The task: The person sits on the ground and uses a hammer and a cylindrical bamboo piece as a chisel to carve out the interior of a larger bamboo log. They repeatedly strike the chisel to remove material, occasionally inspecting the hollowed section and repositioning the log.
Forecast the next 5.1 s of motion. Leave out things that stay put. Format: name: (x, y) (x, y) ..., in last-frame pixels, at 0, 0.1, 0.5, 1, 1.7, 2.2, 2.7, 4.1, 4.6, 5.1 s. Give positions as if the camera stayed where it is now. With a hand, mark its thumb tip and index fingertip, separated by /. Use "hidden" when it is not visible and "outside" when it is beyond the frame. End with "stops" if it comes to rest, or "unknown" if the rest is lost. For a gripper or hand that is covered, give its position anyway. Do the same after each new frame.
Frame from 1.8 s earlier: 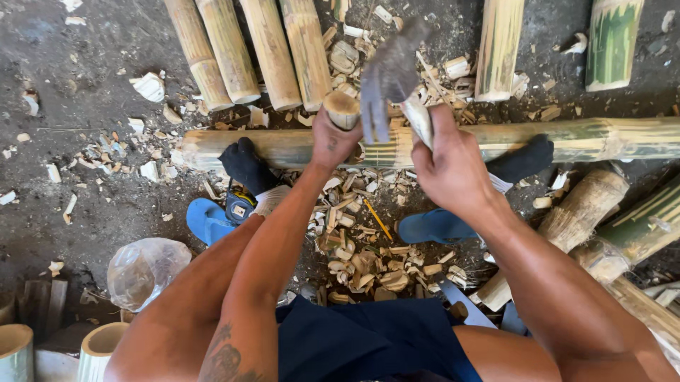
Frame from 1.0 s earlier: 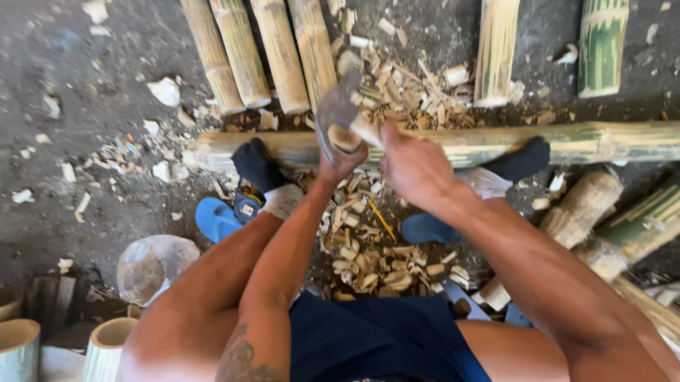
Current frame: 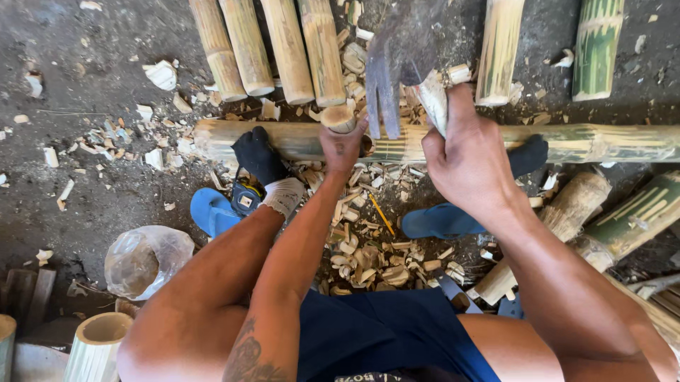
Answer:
claw hammer with wooden handle: (427, 90) (411, 107) (420, 153) (442, 202) (409, 222) (418, 271) (403, 223) (412, 182) (447, 191) (407, 253)
chisel with round wooden handle: (339, 124) (348, 134) (354, 124) (371, 184) (366, 187) (365, 188) (368, 177) (371, 170) (388, 128) (372, 193)
left hand: (369, 120)/(353, 112) (380, 134)/(359, 116) (374, 126)/(365, 111) (367, 219)/(397, 202) (368, 219)/(388, 192) (364, 211)/(377, 182) (372, 227)/(399, 208) (398, 201)/(394, 179) (391, 148)/(392, 118) (355, 220)/(380, 221)
right hand: (436, 135)/(441, 116) (420, 147)/(426, 131) (431, 173)/(439, 163) (433, 210)/(447, 200) (406, 237)/(422, 231) (387, 231)/(401, 221) (401, 233)/(408, 215) (412, 188)/(416, 188) (441, 199)/(450, 202) (400, 268)/(422, 255)

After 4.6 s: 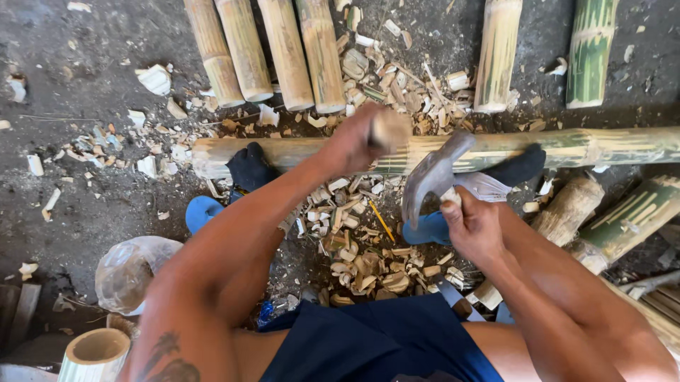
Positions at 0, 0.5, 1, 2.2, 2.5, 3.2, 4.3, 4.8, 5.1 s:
claw hammer with wooden handle: (448, 195) (410, 259) (407, 245) (400, 244) (397, 263) (403, 235) (406, 244) (406, 253) (422, 263)
chisel with round wooden handle: (387, 132) (371, 197) (373, 195) (364, 187) (382, 199) (374, 187) (376, 188) stops
left hand: (391, 151)/(391, 121) (354, 224)/(379, 225) (365, 219)/(386, 207) (365, 210)/(391, 204) (371, 217)/(398, 214) (374, 213)/(394, 191) (373, 219)/(400, 212) (381, 216)/(406, 205) (380, 215)/(405, 200)
right hand: (443, 204)/(451, 206) (402, 275)/(424, 261) (398, 263)/(423, 250) (398, 256)/(419, 248) (390, 275)/(414, 262) (396, 254)/(423, 242) (404, 253)/(427, 249) (402, 259)/(424, 249) (405, 259)/(425, 245)

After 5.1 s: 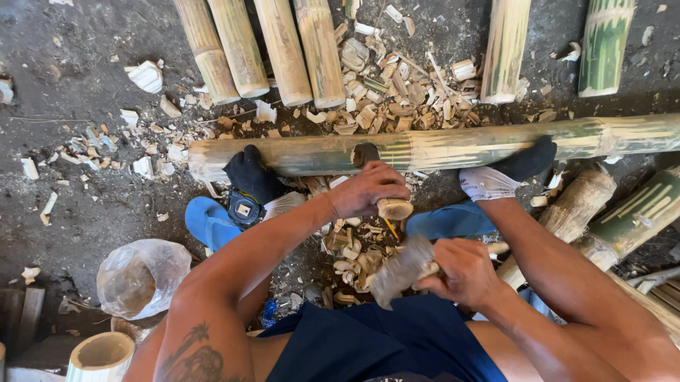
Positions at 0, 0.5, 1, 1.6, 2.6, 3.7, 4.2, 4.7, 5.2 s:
claw hammer with wooden handle: (427, 267) (422, 193) (408, 266) (400, 254) (373, 254) (421, 217) (443, 206) (424, 238) (391, 236)
chisel with round wooden handle: (385, 189) (382, 169) (381, 201) (357, 194) (351, 179) (371, 160) (370, 191) (368, 185) (366, 176)
left hand: (383, 215)/(409, 200) (390, 191)/(403, 163) (361, 230)/(397, 208) (351, 211)/(372, 197) (353, 198)/(372, 179) (367, 181)/(386, 150) (362, 206)/(387, 195) (360, 196)/(384, 194) (361, 193)/(382, 183)
right hand: (410, 263)/(430, 249) (416, 204)/(431, 197) (402, 274)/(420, 263) (393, 264)/(416, 252) (366, 251)/(394, 233) (402, 211)/(411, 202) (439, 213)/(450, 211) (419, 248)/(437, 240) (386, 252)/(412, 241)

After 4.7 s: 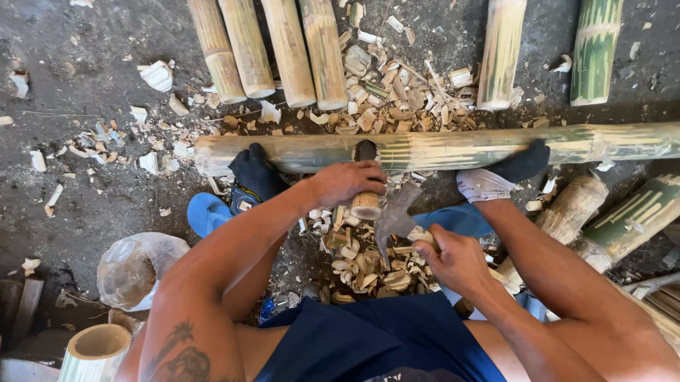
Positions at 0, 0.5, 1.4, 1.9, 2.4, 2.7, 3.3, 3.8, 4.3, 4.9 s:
claw hammer with wooden handle: (421, 236) (389, 231) (388, 139) (293, 138) (144, 119) (185, 115) (162, 106) (197, 99) (249, 91) (335, 129)
chisel with round wooden handle: (367, 186) (365, 177) (351, 135) (214, 150) (228, 178) stops
short tan-green bamboo tube: (216, 49) (216, 49) (216, 49) (216, 49) (216, 49) (216, 49) (216, 49) (216, 49) (216, 49) (186, 12)
left hand: (359, 195)/(382, 193) (359, 192)/(381, 183) (372, 146)/(371, 127) (224, 150)/(206, 151) (253, 195)/(220, 172) (250, 192)/(219, 173) (259, 188)/(222, 174) (250, 190)/(212, 175) (231, 127)/(214, 112) (215, 58)/(206, 58)
right hand: (416, 245)/(433, 238) (384, 246)/(409, 236) (387, 152)/(401, 157) (294, 155)/(297, 144) (157, 119)/(167, 109) (157, 121)/(156, 109) (149, 122)/(159, 114) (166, 116)/(166, 101) (249, 106)/(258, 104) (330, 138)/(336, 143)

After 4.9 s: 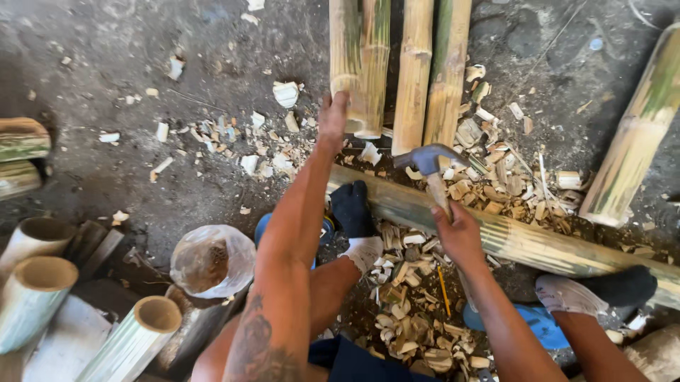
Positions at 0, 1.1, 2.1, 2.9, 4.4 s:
claw hammer with wooden handle: (440, 199) (643, 341) outside (624, 313) (528, 343)
short tan-green bamboo tube: (345, 55) (563, 218) (609, 290) (592, 310) (597, 293)
left hand: (347, 97)/(334, 93) (541, 233)/(527, 176) (593, 278)/(584, 200) (575, 285)/(580, 221) (621, 314)/(639, 256)
right hand: (434, 208)/(435, 213) (609, 321)/(602, 323) outside (617, 332)/(634, 322) (630, 234)/(578, 211)

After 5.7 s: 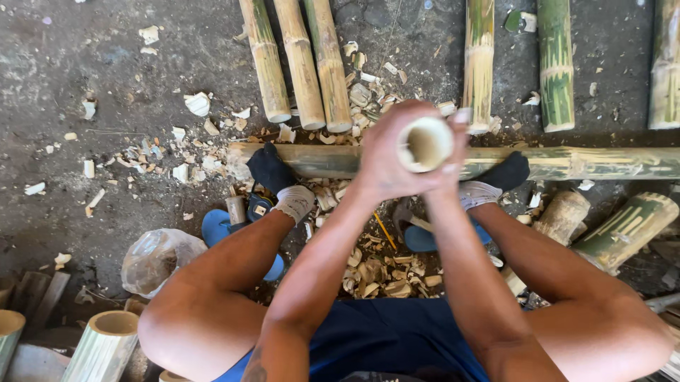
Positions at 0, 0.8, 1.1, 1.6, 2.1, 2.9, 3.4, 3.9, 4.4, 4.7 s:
long bamboo pole with a hole: (473, 163) (473, 163) (473, 163) (473, 163) (473, 163) (429, 141) (441, 143) (443, 141) (428, 144) (429, 146)
short tan-green bamboo tube: (422, 146) (398, 125) (462, 122) (331, 100) (239, 66) (233, 71) stops
yellow pencil: (385, 230) (385, 230) (385, 230) (385, 230) (385, 230) (385, 230) (385, 230) (385, 230) (385, 225) (392, 216)
left hand: (447, 159)/(433, 111) (428, 147)/(408, 85) (463, 145)/(430, 89) (364, 145)/(356, 133) (271, 126)/(235, 111) (375, 193)/(393, 154) (374, 192)/(384, 152) (348, 191)/(356, 150) (354, 189)/(356, 152) (373, 193)/(383, 150)
right hand: (454, 117)/(422, 123) (448, 101)/(417, 103) (560, 115)/(498, 88) (370, 147)/(366, 147) (325, 176)/(325, 176) (402, 186)/(409, 161) (433, 182)/(422, 151) (396, 187)/(395, 152) (393, 237)/(397, 241) (392, 230)/(396, 226)

